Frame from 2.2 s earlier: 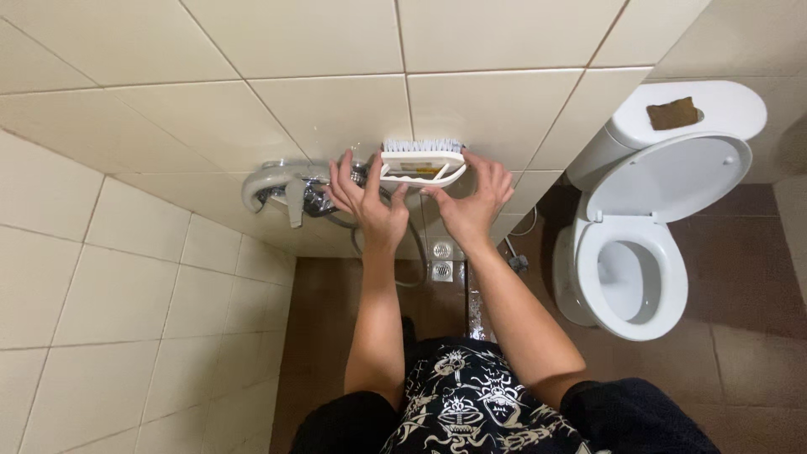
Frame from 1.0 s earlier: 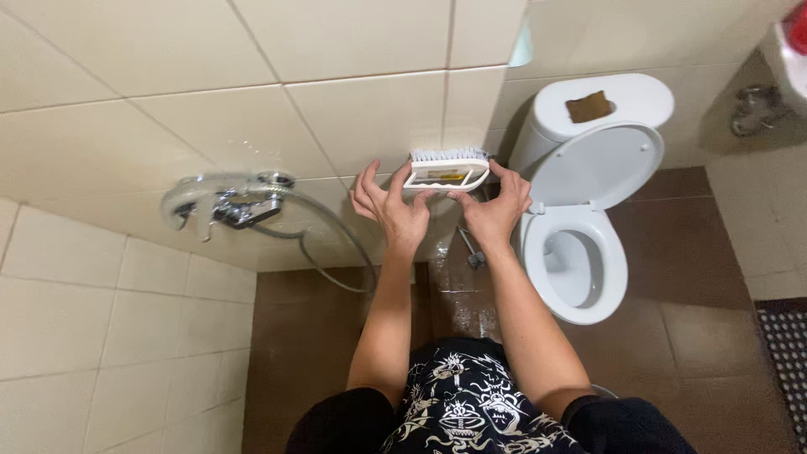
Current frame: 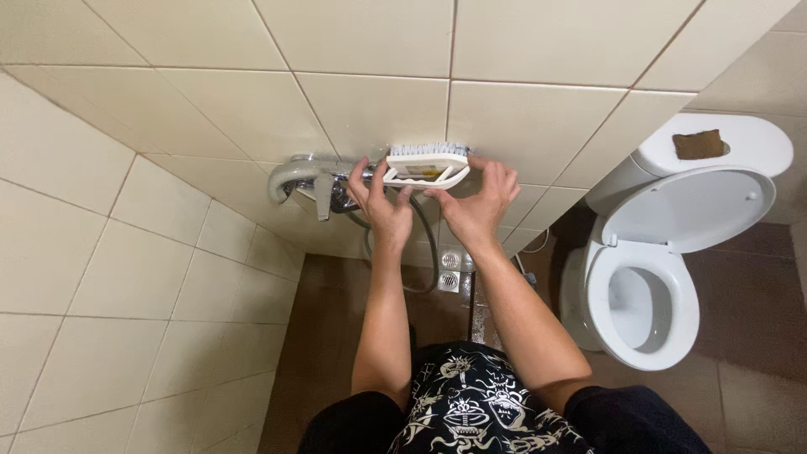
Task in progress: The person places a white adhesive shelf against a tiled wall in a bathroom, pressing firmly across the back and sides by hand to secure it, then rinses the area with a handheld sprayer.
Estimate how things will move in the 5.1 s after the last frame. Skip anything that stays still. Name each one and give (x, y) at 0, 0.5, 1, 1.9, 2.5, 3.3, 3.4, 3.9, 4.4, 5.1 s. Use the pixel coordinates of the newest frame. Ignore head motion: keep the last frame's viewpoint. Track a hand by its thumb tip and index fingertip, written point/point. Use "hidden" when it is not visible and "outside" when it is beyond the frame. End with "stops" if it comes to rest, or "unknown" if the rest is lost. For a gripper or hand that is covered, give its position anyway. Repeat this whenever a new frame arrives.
white scrub brush: (426, 165) (513, 150) (642, 162) (484, 155) (406, 154) (619, 142) (645, 144) (662, 128) (516, 105) (537, 97)
left hand: (413, 187)/(390, 160) (489, 173)/(466, 141) (610, 183)/(604, 144) (459, 177)/(443, 142) (389, 171)/(365, 148) (580, 168)/(553, 137) (608, 167)/(580, 135) (651, 146)/(635, 98) (486, 124)/(455, 79) (507, 120)/(469, 84)
right hand: (426, 189)/(469, 160) (512, 177)/(568, 149) (629, 190)/(701, 162) (481, 184)/(531, 158) (410, 179)/(448, 145) (618, 168)/(702, 132) (641, 171)/(731, 135) (643, 165)/(712, 149) (512, 139)/(585, 119) (538, 133)/(613, 101)

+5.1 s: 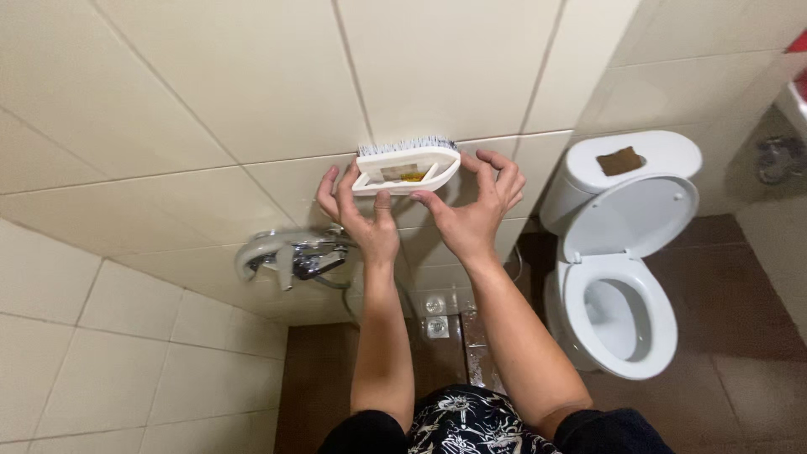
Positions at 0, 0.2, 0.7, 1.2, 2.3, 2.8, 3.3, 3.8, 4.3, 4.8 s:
white scrub brush: (406, 166) (466, 157) (568, 155) (475, 165) (300, 221) (395, 209) (525, 188) (549, 174) (446, 177) (375, 188)
left hand: (387, 186)/(357, 164) (450, 178)/(415, 154) (558, 174)/(533, 143) (462, 183)/(430, 156) (290, 242)/(260, 221) (383, 232)/(355, 208) (511, 210)/(488, 184) (537, 195)/(509, 164) (435, 195)/(398, 171) (363, 207)/(329, 187)
right hand: (414, 192)/(459, 161) (471, 183)/(522, 152) (571, 181)/(617, 155) (482, 191)/(532, 170) (304, 244)/(342, 218) (400, 232)/(439, 204) (528, 213)/(573, 184) (553, 198)/(601, 168) (452, 203)/(498, 175) (381, 215)/(426, 177)

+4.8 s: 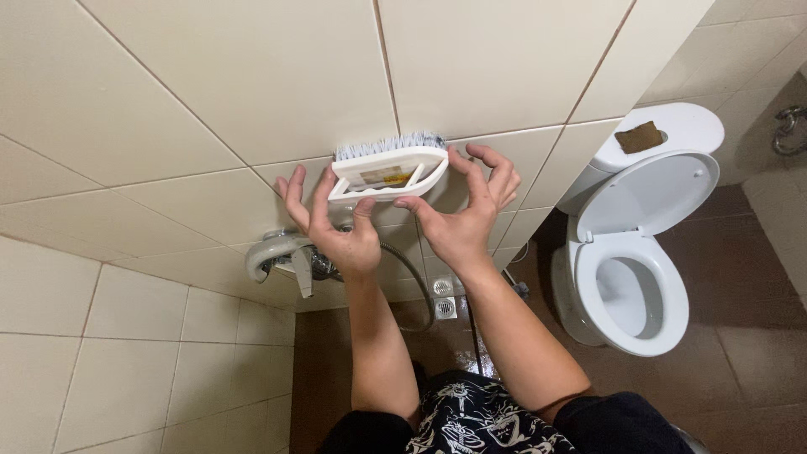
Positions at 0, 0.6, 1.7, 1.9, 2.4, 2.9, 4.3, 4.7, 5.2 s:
white scrub brush: (388, 170) (516, 143) (481, 157) (432, 164) (420, 172) (578, 149) (412, 192) (491, 183) (558, 179)
left hand: (375, 192)/(337, 171) (500, 166)/(460, 141) (465, 178)/(430, 151) (420, 186)/(381, 162) (406, 196)/(369, 174) (561, 174)/(528, 143) (397, 212)/(364, 189) (475, 204)/(444, 180) (542, 203)/(516, 177)
right hand: (396, 199)/(446, 155) (522, 174)/(584, 128) (490, 186)/(545, 150) (442, 194)/(493, 159) (429, 200)/(476, 164) (579, 176)/(638, 137) (418, 217)/(462, 181) (495, 211)/(540, 174) (561, 207)/(604, 169)

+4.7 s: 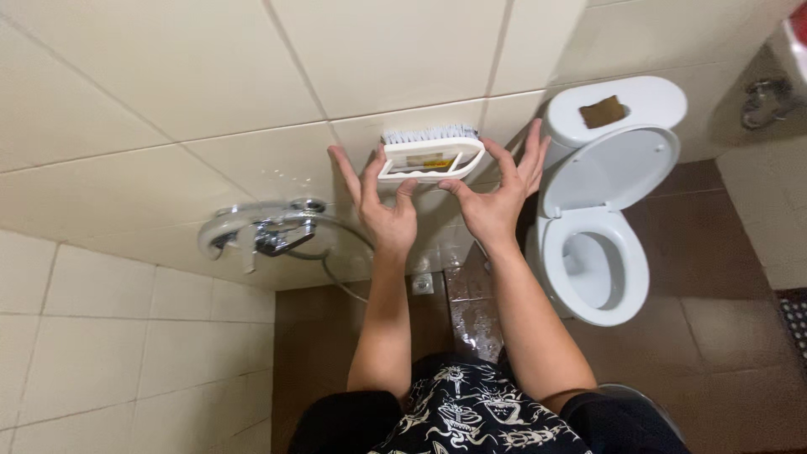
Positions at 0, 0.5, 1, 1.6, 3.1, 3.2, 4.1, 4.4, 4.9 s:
white scrub brush: (431, 154) (499, 149) (414, 165) (334, 185) (449, 168) (426, 174) (361, 189) (438, 178) (500, 177)
left hand: (416, 175)/(384, 151) (484, 174)/(457, 148) (401, 187)/(372, 165) (324, 202)/(288, 174) (433, 188)/(408, 162) (411, 192)/(384, 168) (350, 208)/(321, 184) (425, 201)/(399, 175) (483, 199)/(462, 172)
right hand: (437, 183)/(479, 145) (503, 178)/(543, 139) (424, 191)/(460, 154) (341, 208)/(376, 171) (457, 194)/(495, 157) (434, 200)/(470, 164) (372, 214)/(401, 179) (446, 205)/(479, 168) (505, 200)/(539, 164)

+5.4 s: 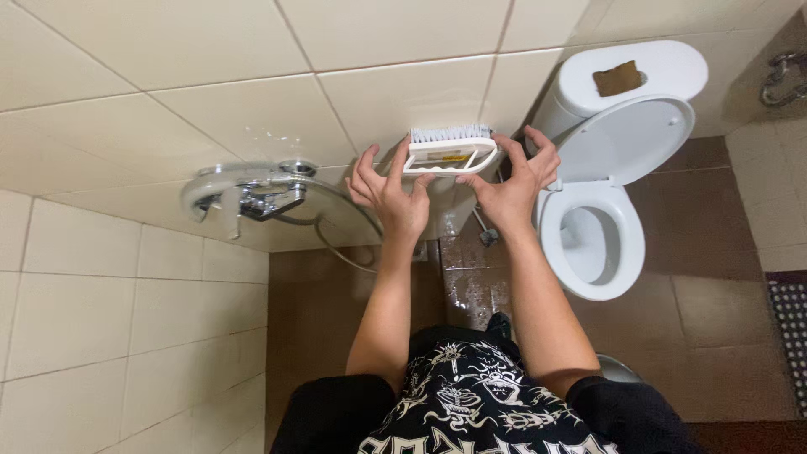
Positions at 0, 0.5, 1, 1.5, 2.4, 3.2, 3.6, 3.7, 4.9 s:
white scrub brush: (449, 151) (374, 164) (365, 173) (470, 174) (430, 189) (359, 198) (375, 196) (386, 195) (487, 168)
left hand: (431, 173)/(410, 145) (359, 184)/(335, 156) (351, 187)/(325, 169) (451, 193)/(432, 171) (410, 207)/(393, 188) (338, 214)/(323, 196) (357, 212)/(340, 197) (367, 211)/(351, 195) (469, 184)/(459, 163)
right hand: (456, 177)/(492, 140) (383, 189)/(413, 155) (375, 197)/(403, 162) (476, 197)/(509, 162) (437, 211)/(465, 179) (364, 219)/(390, 189) (383, 218)/(408, 187) (393, 217)/(419, 186) (485, 191)/(517, 155)

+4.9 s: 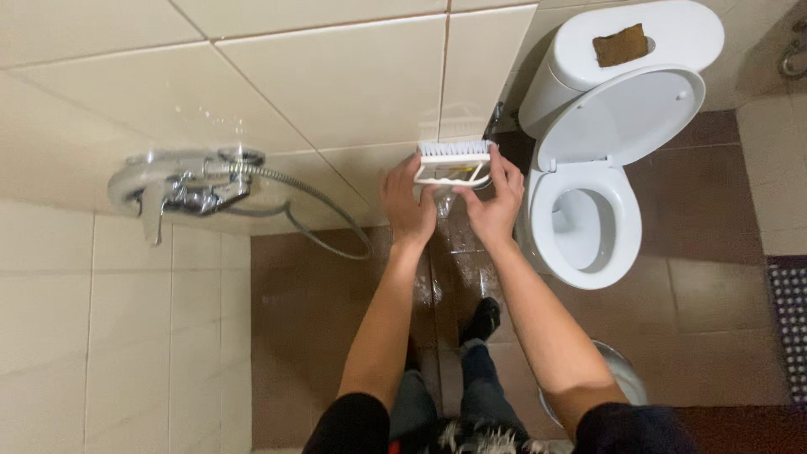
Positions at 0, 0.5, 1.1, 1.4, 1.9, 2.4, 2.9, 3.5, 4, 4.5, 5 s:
white scrub brush: (454, 164) (432, 173) (426, 187) (418, 171) (380, 191) (336, 197) (301, 198) (289, 190) (306, 203) (293, 197) (317, 206)
left hand: (431, 184)/(417, 158) (415, 190)/(405, 168) (413, 197)/(405, 181) (402, 184)/(389, 166) (364, 203)/(350, 187) (329, 214)/(297, 203) (291, 224)/(280, 214) (287, 207)/(279, 196) (296, 220)/(289, 207) (283, 209)/(264, 196) (299, 212)/(291, 201)
right hand: (453, 192)/(492, 149) (434, 192)/(458, 159) (430, 201)/(446, 175) (420, 187)/(444, 157) (382, 207)/(401, 179) (337, 218)/(345, 191) (304, 220)/(298, 194) (286, 215)/(282, 188) (313, 220)/(309, 196) (301, 210)/(308, 186) (325, 221)/(331, 198)

